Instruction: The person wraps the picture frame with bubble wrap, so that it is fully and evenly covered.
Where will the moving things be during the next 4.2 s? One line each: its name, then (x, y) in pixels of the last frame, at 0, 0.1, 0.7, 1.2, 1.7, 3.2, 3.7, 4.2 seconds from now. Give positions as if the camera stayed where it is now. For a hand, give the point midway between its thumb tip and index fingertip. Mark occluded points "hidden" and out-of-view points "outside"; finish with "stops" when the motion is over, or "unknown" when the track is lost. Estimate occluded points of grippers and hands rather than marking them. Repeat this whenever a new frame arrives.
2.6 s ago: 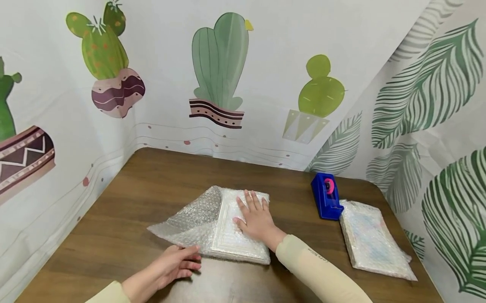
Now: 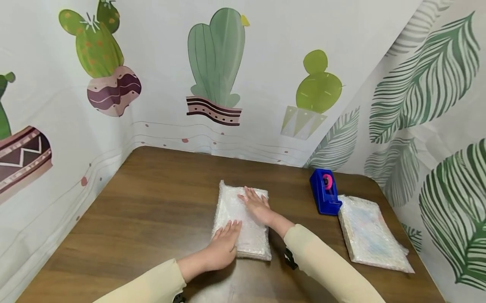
left hand: (240, 236) (239, 233) (255, 247) (228, 204) (225, 191) (228, 188) (228, 193) (237, 227)

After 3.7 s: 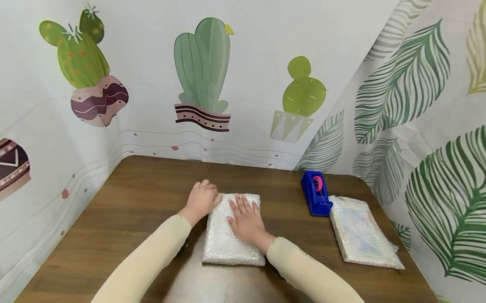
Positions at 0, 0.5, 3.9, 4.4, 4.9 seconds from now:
strip of clear tape: hidden hidden hidden (332, 203) (327, 223)
left hand: (220, 198) (229, 233) unknown

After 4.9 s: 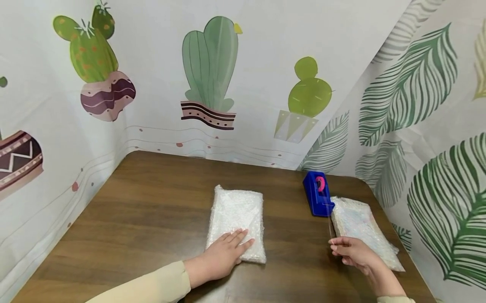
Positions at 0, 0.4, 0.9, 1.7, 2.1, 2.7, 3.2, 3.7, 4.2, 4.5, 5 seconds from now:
strip of clear tape: (330, 223) (328, 224) (327, 225) (325, 223) (325, 228) (324, 229) (325, 231) (321, 229) (280, 207) (241, 219) (219, 220)
right hand: (331, 248) (327, 247) (325, 249) (325, 245) (331, 215) (323, 207) (324, 215) (321, 214) (282, 203) (243, 212) (215, 225)

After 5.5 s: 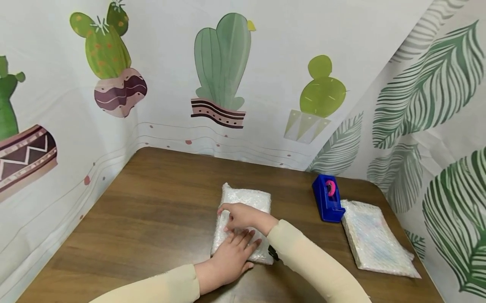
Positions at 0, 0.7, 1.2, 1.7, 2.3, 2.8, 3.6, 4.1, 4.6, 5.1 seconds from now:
strip of clear tape: (229, 219) (238, 217) (246, 221) (250, 217) (251, 217) (251, 217) (251, 219) hidden hidden hidden
left hand: (258, 254) (257, 254) (258, 254) (257, 253) (257, 252) (257, 252) (257, 253) (256, 259) (255, 256) (223, 228)
right hand: (221, 223) (227, 215) (254, 224) (259, 216) (261, 214) (261, 213) (261, 215) (267, 224) (265, 241) (266, 242)

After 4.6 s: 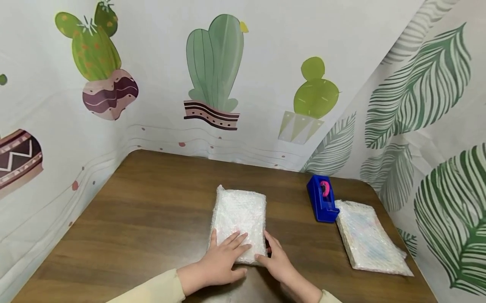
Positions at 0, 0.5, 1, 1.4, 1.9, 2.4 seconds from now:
white picture frame in bubble wrap: (238, 227) (239, 226) (238, 226) (239, 227) (251, 222) (283, 216)
left hand: (250, 259) (217, 231) (212, 243) (213, 244) (226, 242) (261, 235)
right hand: (260, 243) (261, 244) (261, 244) (262, 244) (276, 240) (312, 233)

